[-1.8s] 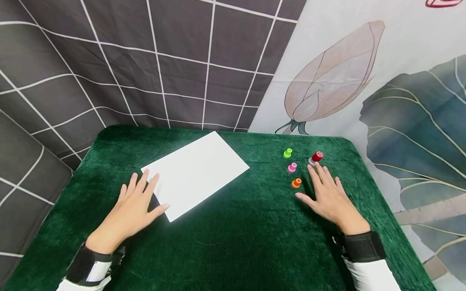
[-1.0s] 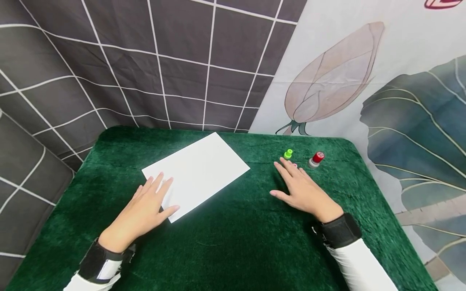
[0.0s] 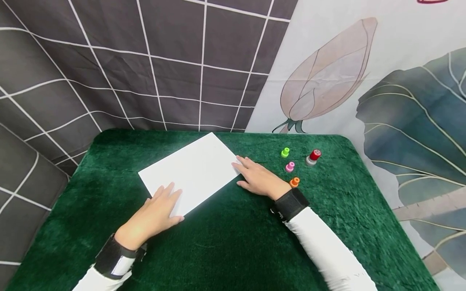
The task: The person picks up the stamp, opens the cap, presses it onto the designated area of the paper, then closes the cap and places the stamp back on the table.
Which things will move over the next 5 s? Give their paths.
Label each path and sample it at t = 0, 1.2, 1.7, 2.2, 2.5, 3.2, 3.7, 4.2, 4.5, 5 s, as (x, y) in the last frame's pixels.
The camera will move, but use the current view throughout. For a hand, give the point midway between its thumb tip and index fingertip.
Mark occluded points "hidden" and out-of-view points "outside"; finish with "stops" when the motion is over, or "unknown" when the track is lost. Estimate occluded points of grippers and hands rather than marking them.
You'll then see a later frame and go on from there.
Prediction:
white paper sheet: (194, 175) (196, 174) (199, 173) (202, 172) (203, 172) (211, 170) (221, 169) (228, 168) (233, 168) (236, 169)
left hand: (183, 206) (183, 206) (183, 205) (183, 205) (183, 204) (188, 200) (197, 195) (203, 193) (207, 191) (211, 190)
right hand: (237, 173) (235, 178) (237, 181) (238, 181) (238, 182) (247, 186) (256, 190) (264, 191) (268, 192) (268, 193)

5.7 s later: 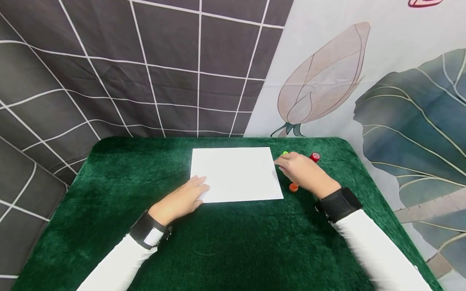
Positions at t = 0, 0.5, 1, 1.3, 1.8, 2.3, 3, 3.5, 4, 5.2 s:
green stamp: (285, 153) (285, 153) (283, 156) (283, 156) (282, 152) (272, 153) (253, 161) (244, 167) (240, 168) (244, 165)
green stamp cap: (283, 159) (283, 159) (283, 159) (283, 159) (279, 154) (266, 153) (246, 162) (237, 166) (232, 168) (201, 155)
left hand: (208, 196) (211, 196) (213, 196) (213, 195) (211, 189) (214, 176) (230, 168) (238, 170) (236, 169) (207, 156)
right hand: (281, 167) (285, 155) (286, 155) (286, 155) (284, 153) (274, 154) (256, 161) (247, 168) (242, 170) (246, 166)

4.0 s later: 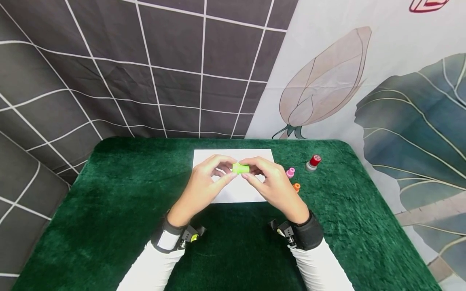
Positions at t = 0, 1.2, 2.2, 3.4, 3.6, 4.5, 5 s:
green stamp: (243, 169) (247, 165) (211, 171) (204, 179) (203, 180) (213, 171) (219, 166)
green stamp cap: (235, 168) (205, 155) (197, 154) stops
left hand: (238, 169) (210, 157) (201, 154) stops
right hand: (244, 171) (248, 167) (212, 174) (207, 182) (207, 182) unknown

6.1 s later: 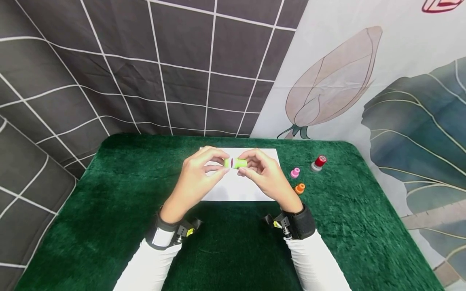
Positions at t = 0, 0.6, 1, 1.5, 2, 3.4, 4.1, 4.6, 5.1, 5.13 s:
green stamp: (240, 163) (240, 164) (242, 166) (245, 168) (241, 166) (168, 157) (157, 160) stops
green stamp cap: (227, 163) (232, 164) (235, 166) (238, 170) (236, 167) (171, 161) (161, 163) stops
left hand: (231, 164) (235, 166) (238, 170) (237, 172) (234, 168) (169, 157) (156, 159) (158, 156) (169, 153) (170, 153)
right hand: (242, 165) (241, 168) (241, 170) (239, 172) (238, 170) (279, 162) (293, 164) (296, 165) (295, 170) (294, 171)

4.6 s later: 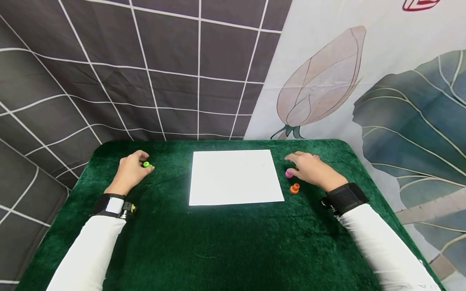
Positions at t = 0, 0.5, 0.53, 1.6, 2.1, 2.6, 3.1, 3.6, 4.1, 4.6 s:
pink stamp: (290, 173) (290, 170) (290, 170) (276, 164) (258, 167) (240, 170) (237, 171) (236, 172) (241, 168) (235, 167)
pink stamp cap: (288, 175) (287, 174) (287, 174) (271, 167) (251, 169) (233, 171) (229, 172) (227, 172) (212, 165) (197, 161)
left hand: (151, 162) (161, 158) (162, 159) (195, 164) (213, 165) (236, 169) (236, 173) (235, 173) (220, 167) (204, 161)
right hand: (290, 165) (289, 171) (288, 171) (277, 167) (260, 169) (244, 172) (240, 173) (238, 174) (242, 170) (234, 171)

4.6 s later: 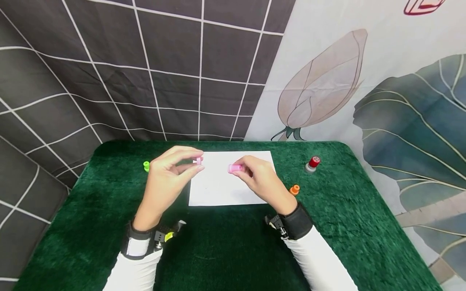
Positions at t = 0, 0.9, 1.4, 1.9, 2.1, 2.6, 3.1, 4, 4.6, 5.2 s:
pink stamp: (236, 168) (224, 179) (221, 183) (220, 184) (221, 184) (221, 183) (240, 158) (237, 169) (233, 171) (230, 175)
pink stamp cap: (199, 161) (189, 157) (189, 157) (188, 157) (187, 157) (188, 157) (196, 159) (223, 169) (225, 171) (221, 177)
left hand: (205, 162) (194, 158) (194, 157) (193, 157) (192, 157) (193, 157) (202, 160) (228, 170) (231, 173) (230, 179)
right hand: (235, 172) (226, 178) (224, 181) (223, 182) (223, 182) (223, 182) (239, 162) (241, 172) (235, 176) (232, 179)

